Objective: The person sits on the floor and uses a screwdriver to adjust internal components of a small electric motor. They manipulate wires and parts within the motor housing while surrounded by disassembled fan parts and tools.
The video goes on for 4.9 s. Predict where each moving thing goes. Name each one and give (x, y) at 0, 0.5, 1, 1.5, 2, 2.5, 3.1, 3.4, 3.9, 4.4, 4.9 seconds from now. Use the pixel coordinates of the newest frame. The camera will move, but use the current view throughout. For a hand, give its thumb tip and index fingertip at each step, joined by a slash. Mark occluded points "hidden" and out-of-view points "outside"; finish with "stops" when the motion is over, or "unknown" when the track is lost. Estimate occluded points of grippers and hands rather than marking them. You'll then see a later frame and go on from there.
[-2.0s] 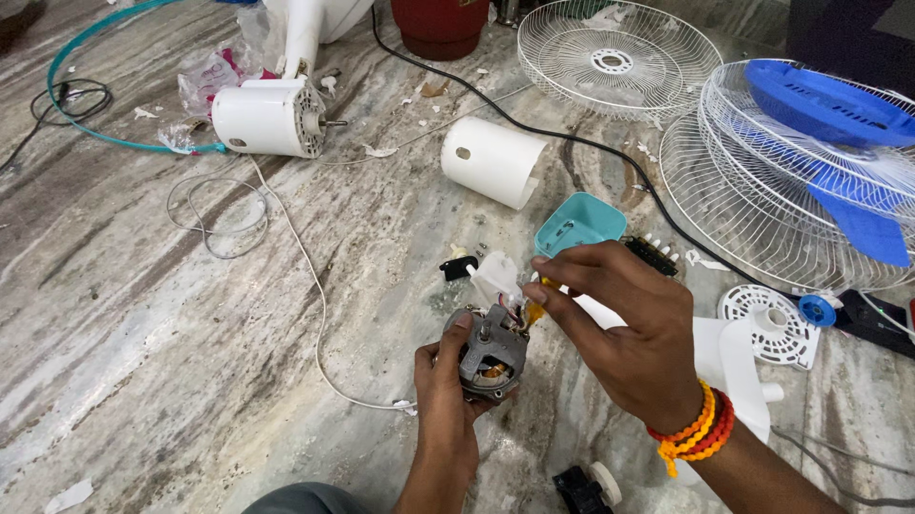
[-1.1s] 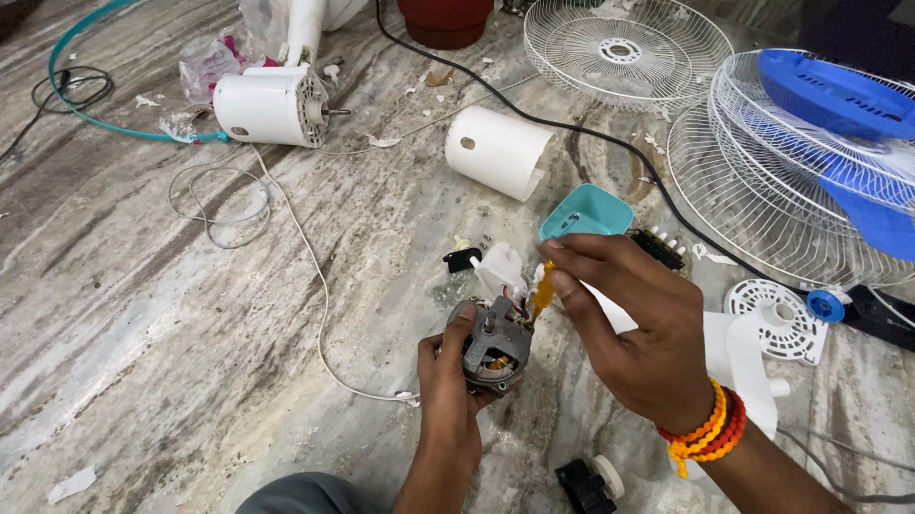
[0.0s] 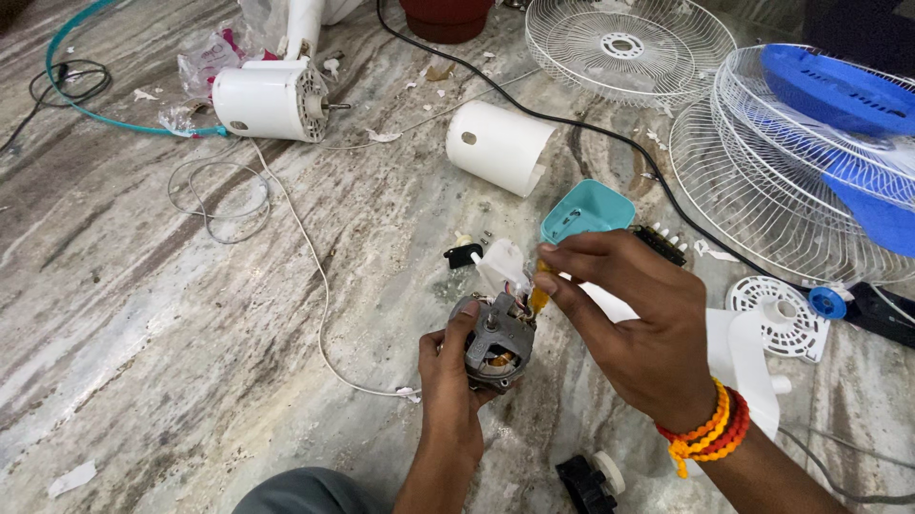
right hand: (543, 284)/(543, 251) (549, 282)/(543, 245) (543, 282)/(546, 243) (558, 282)/(551, 246) (549, 281)/(552, 243) (560, 280)/(554, 245) (544, 292)/(552, 240) (553, 289)/(552, 241) (549, 285)/(553, 236) (549, 284)/(551, 246) (554, 268)/(561, 241)

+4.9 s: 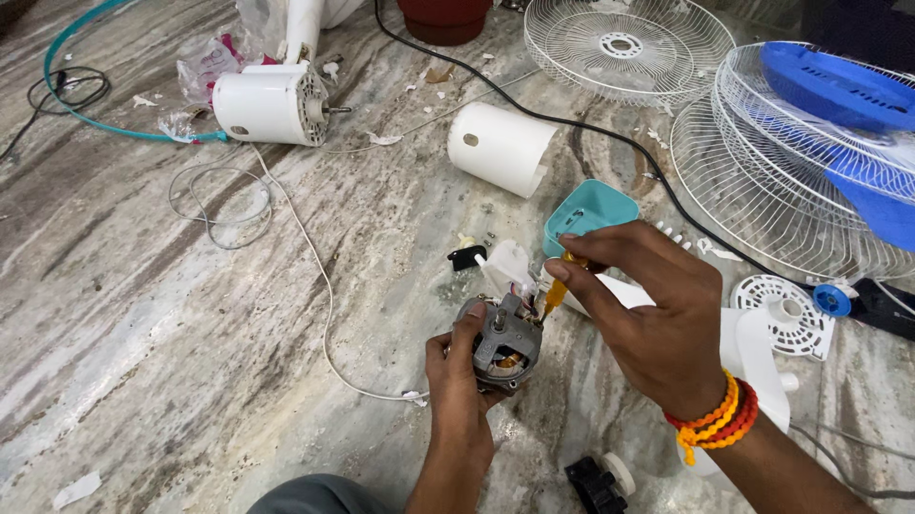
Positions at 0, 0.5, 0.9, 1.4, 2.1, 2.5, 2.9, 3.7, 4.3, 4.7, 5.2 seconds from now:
right hand: (560, 271)/(566, 243) (571, 271)/(564, 240) (569, 278)/(563, 240) (558, 276)/(563, 235) (565, 271)/(559, 241) (562, 270)/(559, 237) (565, 270)/(555, 242) (556, 286)/(526, 234) (554, 276)/(536, 235) (549, 270)/(556, 232) (557, 280)/(549, 241)

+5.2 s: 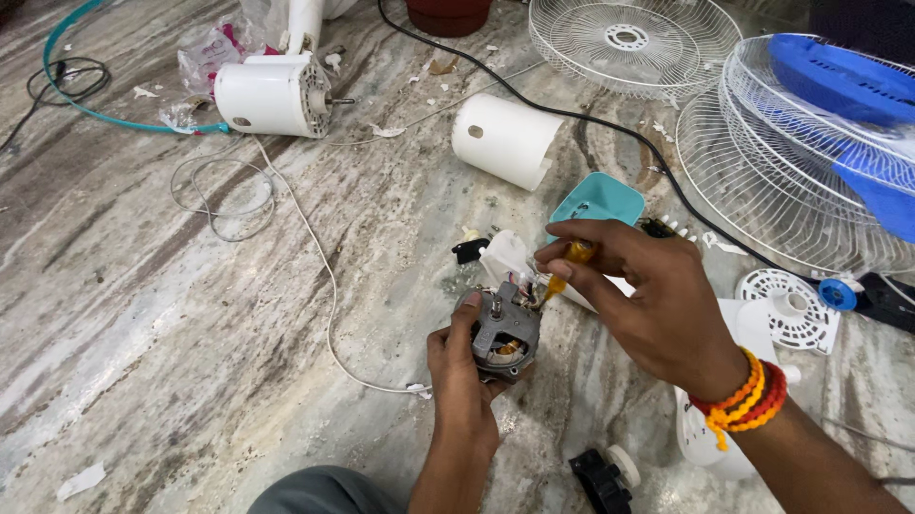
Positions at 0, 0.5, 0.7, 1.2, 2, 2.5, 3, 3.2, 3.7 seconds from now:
yellow-handled screwdriver: (562, 276) (561, 270) (562, 277) (553, 274) (556, 271) (563, 268) (559, 266) (550, 266) (579, 267)
right hand: (563, 271)/(556, 232) (545, 266)/(562, 241) (546, 275)/(553, 240) (557, 271)/(530, 214) (549, 255)/(560, 226) (572, 266)/(564, 206) (562, 257)/(564, 216) (556, 263)/(545, 221) (593, 263)/(588, 216)

